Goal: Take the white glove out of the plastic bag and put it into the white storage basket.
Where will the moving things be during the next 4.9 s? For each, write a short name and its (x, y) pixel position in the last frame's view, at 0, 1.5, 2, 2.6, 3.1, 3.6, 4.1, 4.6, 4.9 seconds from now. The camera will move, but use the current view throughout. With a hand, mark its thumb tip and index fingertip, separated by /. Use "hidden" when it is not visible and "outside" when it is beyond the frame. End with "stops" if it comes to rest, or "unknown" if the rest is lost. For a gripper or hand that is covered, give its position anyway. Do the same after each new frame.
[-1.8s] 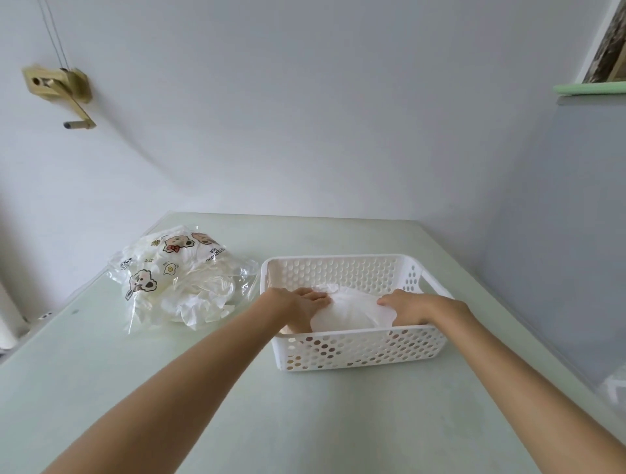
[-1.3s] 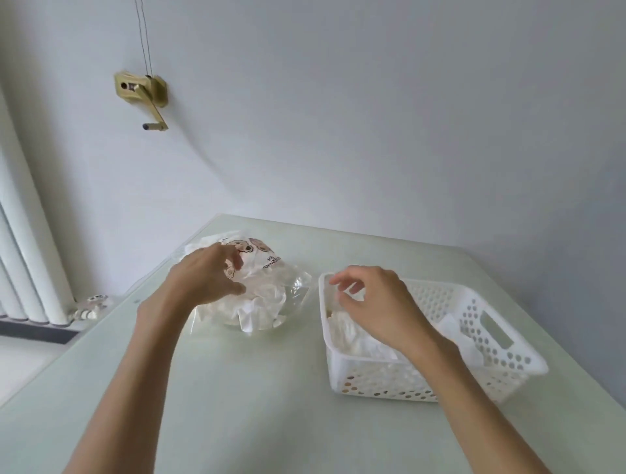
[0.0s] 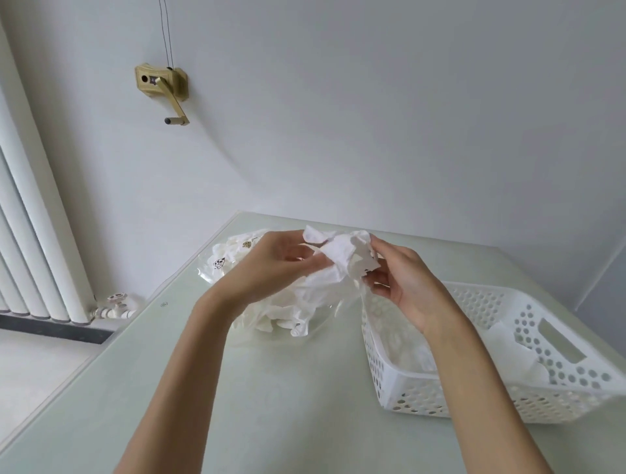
white glove: (335, 266) (431, 276) (425, 249) (453, 330) (453, 346) (464, 345) (447, 340) (468, 346) (468, 346)
left hand: (330, 254)/(334, 257) (395, 250)/(388, 280) (368, 180)/(372, 212) (436, 284)/(425, 293) (456, 289)/(449, 273) (429, 373)/(440, 316) (409, 366)/(412, 319) (365, 267)/(371, 258) (277, 290)/(268, 288)
right hand: (365, 237)/(351, 252) (475, 240)/(464, 260) (477, 213)/(492, 215) (515, 318)/(485, 294) (512, 329)/(502, 306) (514, 331)/(506, 323) (510, 377)/(476, 333) (449, 312)/(434, 300) (337, 292)/(320, 287)

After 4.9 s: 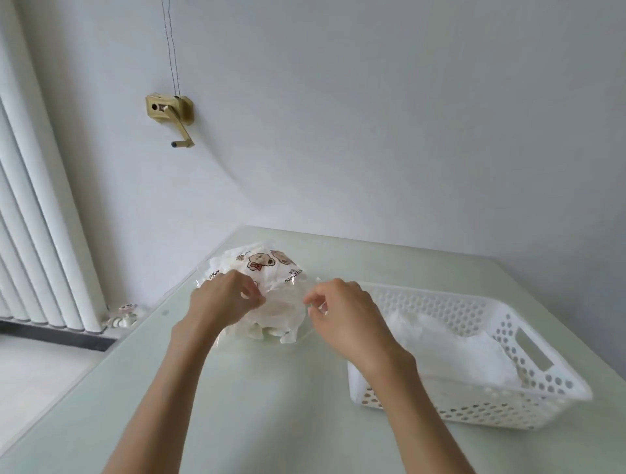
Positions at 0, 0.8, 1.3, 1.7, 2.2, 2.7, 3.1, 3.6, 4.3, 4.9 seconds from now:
white glove: hidden (259, 306) (274, 288) (274, 267) (357, 288) (447, 312) (472, 307) (380, 256) (445, 320) (417, 271)
left hand: (265, 300)/(258, 297) (257, 297)/(261, 291) (289, 292)/(280, 294) (271, 255)/(277, 260) (318, 313)/(324, 301) (402, 256)/(397, 228) (409, 273)/(404, 295) (320, 192)/(329, 206) (399, 270)/(394, 273) (359, 224)/(363, 237)
right hand: (315, 300)/(301, 296) (278, 300)/(277, 306) (290, 261)/(294, 254) (299, 266)/(305, 276) (394, 229)/(405, 263) (459, 241)/(452, 258) (500, 240)/(495, 254) (441, 212)/(431, 232) (488, 290)/(491, 300) (452, 234)/(449, 246)

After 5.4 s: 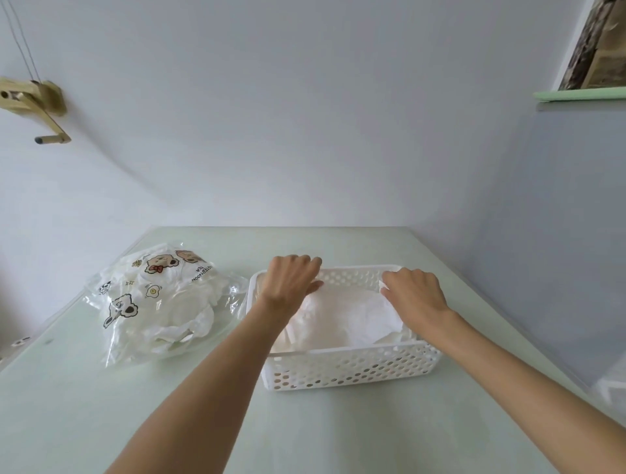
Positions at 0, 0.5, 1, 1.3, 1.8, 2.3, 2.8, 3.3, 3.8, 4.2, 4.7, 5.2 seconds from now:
clear plastic bag with cartoon prints: (161, 301) (161, 301) (161, 301) (161, 301) (148, 299) (149, 300) (150, 293) stops
white glove: (344, 316) (341, 320) (330, 327) stops
white glove: hidden hidden hidden hidden hidden (168, 313) (185, 273) (239, 293) (247, 344) (260, 299) (295, 267) (290, 221)
left hand: (323, 270)/(313, 263) (331, 344)/(328, 286) (300, 309)/(307, 272) (168, 326)/(165, 275) (148, 315)/(159, 307) (143, 319)/(157, 285) (175, 254)/(177, 274) (199, 298)/(215, 292) (213, 307)/(212, 329) (220, 249)/(220, 278) (256, 225)/(255, 253) (239, 182)/(240, 217)
right hand: (394, 283)/(396, 292) (363, 328)/(359, 306) (370, 300)/(366, 278) (251, 294)/(241, 288) (180, 332)/(179, 329) (182, 289)/(181, 296) (162, 282)/(194, 256) (254, 238)/(247, 251) (228, 313)/(235, 287) (279, 272)/(274, 249) (348, 212)/(342, 226) (340, 174)/(335, 188)

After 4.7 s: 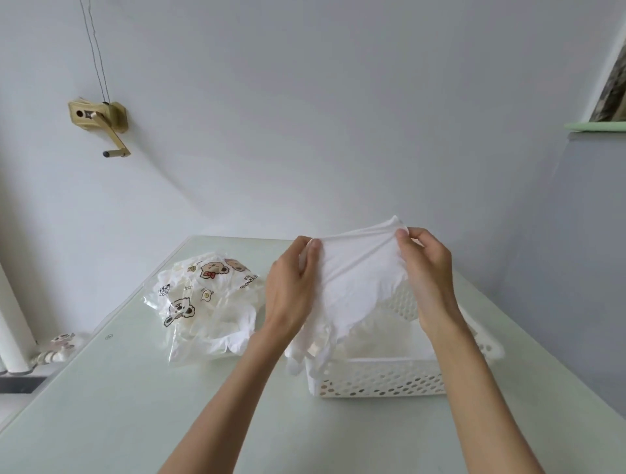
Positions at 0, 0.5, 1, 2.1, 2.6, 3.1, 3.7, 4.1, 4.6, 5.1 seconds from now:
clear plastic bag with cartoon prints: (207, 303) (207, 303) (207, 303) (207, 303) (207, 303) (207, 303) (207, 303) (214, 296) (194, 296) (194, 296)
white glove: (350, 279) (353, 236) (335, 285) (388, 332) stops
white glove: hidden hidden hidden hidden hidden hidden hidden (227, 321) (255, 313) (248, 283)
left hand: (315, 239)/(313, 264) (307, 200)/(303, 231) (306, 232)/(303, 257) (371, 338)/(376, 301) (372, 345)/(360, 301) (342, 342)/(336, 338) (217, 317)/(217, 302) (204, 329)/(222, 309) (247, 266)/(257, 271) (223, 238)/(239, 252)
right hand: (400, 231)/(395, 243) (404, 197)/(397, 208) (374, 255)/(368, 260) (415, 332)/(405, 318) (418, 362)/(400, 320) (435, 342)/(419, 331) (255, 304)/(244, 309) (229, 325)/(231, 328) (264, 274)/(264, 287) (263, 288)/(267, 296)

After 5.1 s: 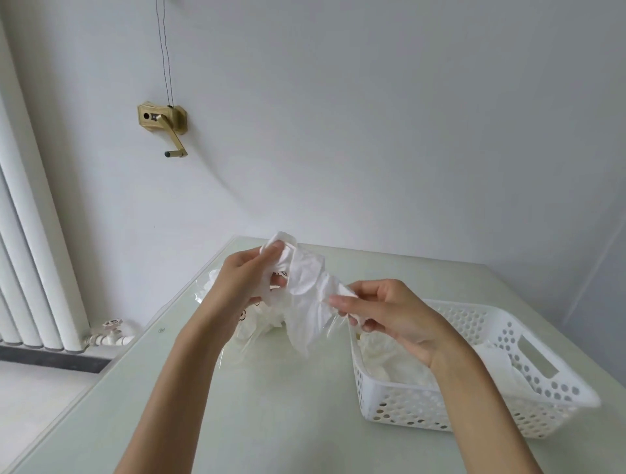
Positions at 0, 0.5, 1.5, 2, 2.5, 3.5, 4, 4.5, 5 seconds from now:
white glove: (308, 291) (336, 281) (378, 311) (414, 286) (401, 245) (437, 353) (451, 358) stops
left hand: (284, 243)/(298, 258) (289, 250)/(301, 267) (346, 269)/(347, 304) (366, 242)/(377, 251) (327, 188)/(340, 191) (406, 318)/(406, 314) (433, 335)/(437, 324) (440, 382)/(431, 320) (389, 356)/(397, 365)
right hand: (328, 299)/(328, 307) (372, 266)/(364, 268) (422, 238)/(413, 262) (477, 201)/(469, 221) (480, 185)/(462, 209) (497, 328)/(493, 331) (492, 333)/(483, 311) (492, 388)/(464, 344) (506, 360)/(486, 352)

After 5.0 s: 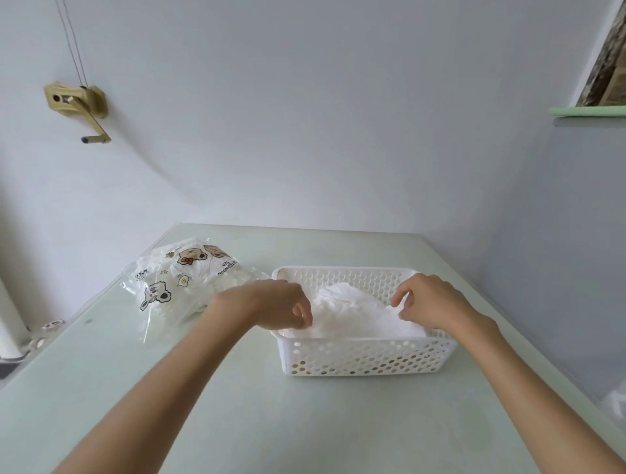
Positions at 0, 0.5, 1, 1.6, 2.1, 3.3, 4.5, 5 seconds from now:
clear plastic bag with cartoon prints: (184, 281) (197, 277) (204, 302) (216, 307) (190, 296) (199, 323) (198, 314) (203, 303)
white glove: hidden hidden hidden hidden hidden hidden (224, 336) (214, 310)
left hand: (303, 318)/(312, 326) (176, 289)/(168, 292) (171, 297)/(163, 314) (189, 260)/(175, 270) (131, 222)/(142, 227) (192, 276)/(187, 281) (189, 361)/(205, 306) (196, 334)/(201, 293)
right hand: (406, 312)/(391, 307) (225, 287)/(219, 280) (210, 359)/(201, 341) (237, 307)/(239, 312) (224, 308)/(219, 314) (209, 311)/(218, 327) (211, 322)/(218, 289) (218, 264)/(220, 270)

